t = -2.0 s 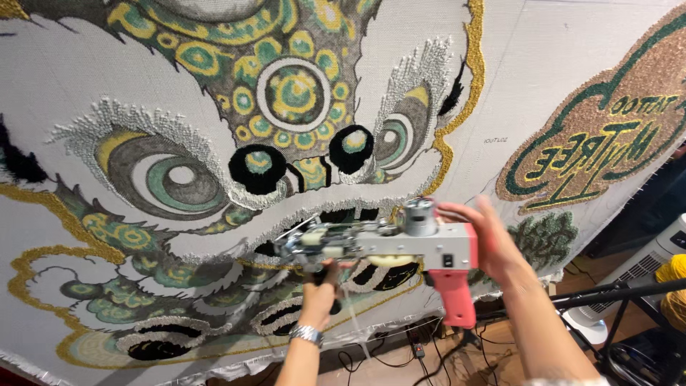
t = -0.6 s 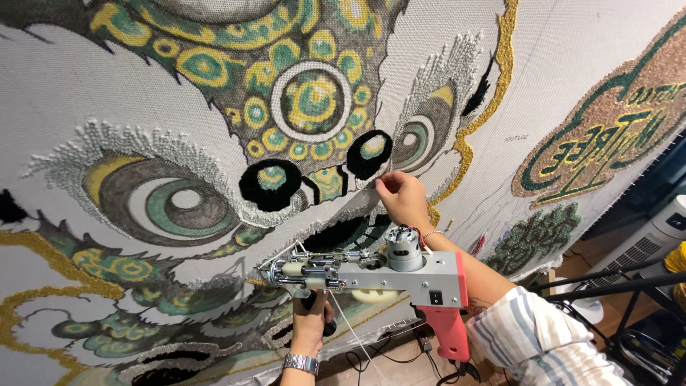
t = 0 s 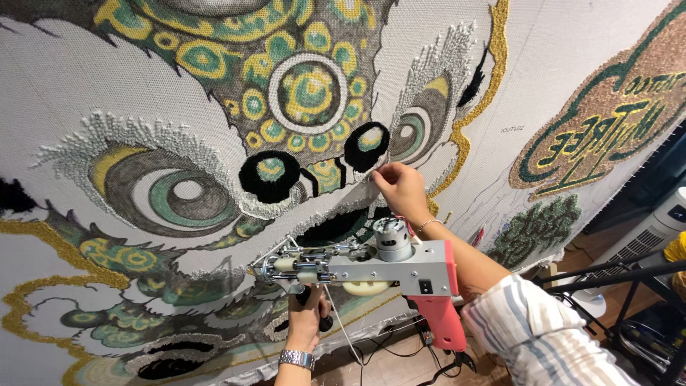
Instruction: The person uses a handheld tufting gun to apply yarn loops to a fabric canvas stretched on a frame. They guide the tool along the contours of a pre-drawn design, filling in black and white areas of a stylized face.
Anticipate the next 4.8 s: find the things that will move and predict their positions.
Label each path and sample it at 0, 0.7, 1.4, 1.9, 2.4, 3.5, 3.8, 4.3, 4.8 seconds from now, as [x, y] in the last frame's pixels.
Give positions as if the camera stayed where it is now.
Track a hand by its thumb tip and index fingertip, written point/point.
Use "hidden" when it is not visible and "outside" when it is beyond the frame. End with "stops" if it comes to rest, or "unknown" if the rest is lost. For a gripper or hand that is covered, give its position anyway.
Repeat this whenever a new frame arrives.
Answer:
pink and silver tufting gun: [381, 272] [367, 283] [398, 234] [324, 253] [357, 299] [471, 246] [491, 249] [508, 239] [497, 230]
white yarn strand: [339, 320] [337, 327] [396, 298] [349, 318] [586, 105] [401, 308] [411, 309] [414, 291] [404, 286]
left hand: [320, 284]/[318, 290] [313, 294]/[315, 303] [341, 259]/[344, 259] [269, 292]/[277, 291] [296, 306]/[295, 317] [384, 255]/[391, 254] [402, 262]/[409, 261] [428, 231]/[422, 235] [424, 223]/[416, 233]
right hand: [375, 175]/[379, 177] [363, 188]/[367, 187] [432, 331]/[429, 332] [544, 256]/[528, 259] outside [495, 285]/[477, 286] [517, 291]/[499, 292] [520, 287]/[521, 289] [509, 277]/[511, 280]

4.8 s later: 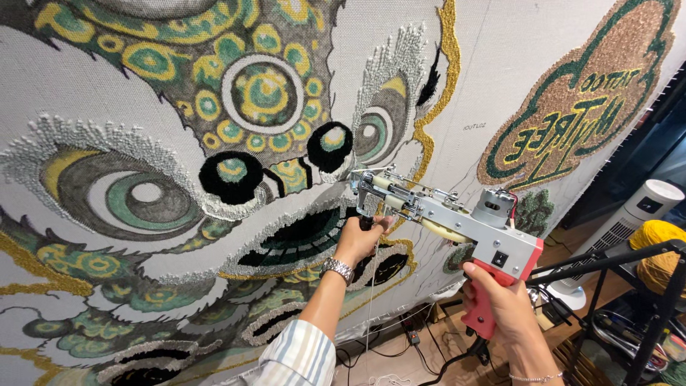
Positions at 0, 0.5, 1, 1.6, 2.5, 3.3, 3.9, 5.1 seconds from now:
pink and silver tufting gun: [459, 222] [454, 219] [436, 212] [400, 219] [407, 212] [413, 204] [415, 204] [472, 223]
white yarn strand: [373, 281] [367, 280] [364, 273] [356, 262] [365, 262] [351, 266] [353, 268] [385, 277]
left hand: [392, 219]/[386, 230] [384, 215]/[383, 218] [373, 207]/[376, 211] [358, 201]/[355, 208] [356, 191]/[355, 199] [359, 184]/[357, 193] [361, 183]/[359, 193] [397, 215]/[396, 219]
right hand: [468, 266]/[473, 269] [458, 260]/[465, 263] [440, 252]/[446, 259] [402, 256]/[410, 237] [405, 246]/[407, 254] [407, 241]/[411, 251] [410, 243]/[414, 255] [485, 267]/[467, 265]

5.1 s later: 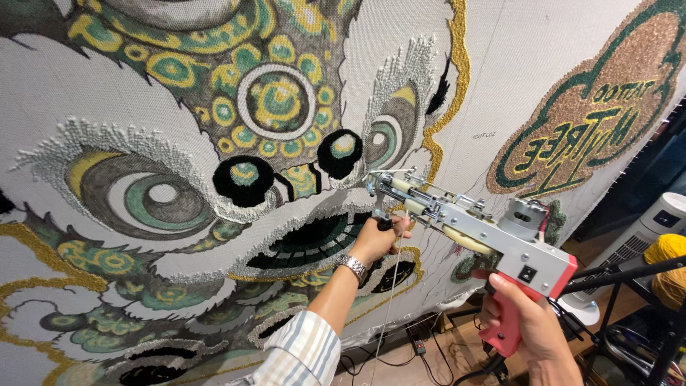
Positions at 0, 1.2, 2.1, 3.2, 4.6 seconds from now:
pink and silver tufting gun: [482, 233] [436, 218] [421, 214] [437, 212] [477, 230]
white yarn strand: [393, 284] [377, 273] [377, 259] [384, 256] [385, 286]
left hand: [407, 223]/[406, 227] [387, 210]/[385, 214] [370, 197]/[371, 200] [384, 198]/[379, 191] [403, 232]/[403, 237]
right hand: [495, 278]/[477, 276] [436, 256]/[441, 260] [418, 250]/[423, 262] [435, 251]/[438, 255] [488, 278]/[471, 275]

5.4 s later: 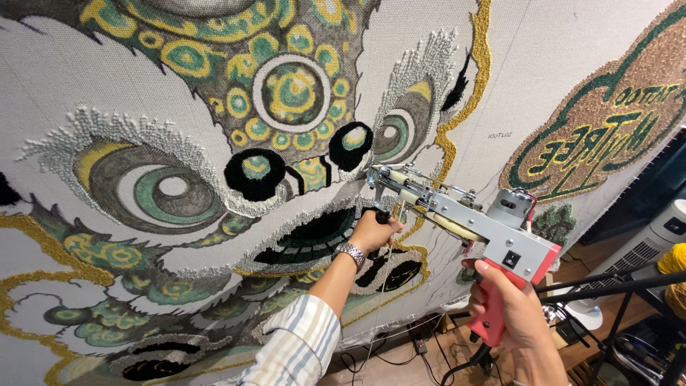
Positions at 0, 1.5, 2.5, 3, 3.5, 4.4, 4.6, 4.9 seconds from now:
pink and silver tufting gun: [474, 221] [424, 215] [433, 206] [435, 204] [440, 202] [505, 220] [513, 221] [500, 230]
white yarn strand: [386, 279] [377, 259] [395, 259] [406, 262] [413, 244] [426, 273] [421, 276] [418, 278]
left hand: [400, 224]/[398, 229] [372, 196]/[363, 209] [376, 186]/[374, 191] [380, 183]/[379, 187] [383, 180]/[382, 182] [432, 214]/[429, 214] [433, 216]/[430, 217] [425, 221]/[424, 222]
right hand: [482, 264]/[474, 265] [418, 254]/[423, 263] [425, 246]/[431, 254] [429, 242]/[434, 252] [434, 241]/[438, 250] [525, 274]/[503, 267] [534, 276]/[508, 269] [515, 280]/[495, 276]

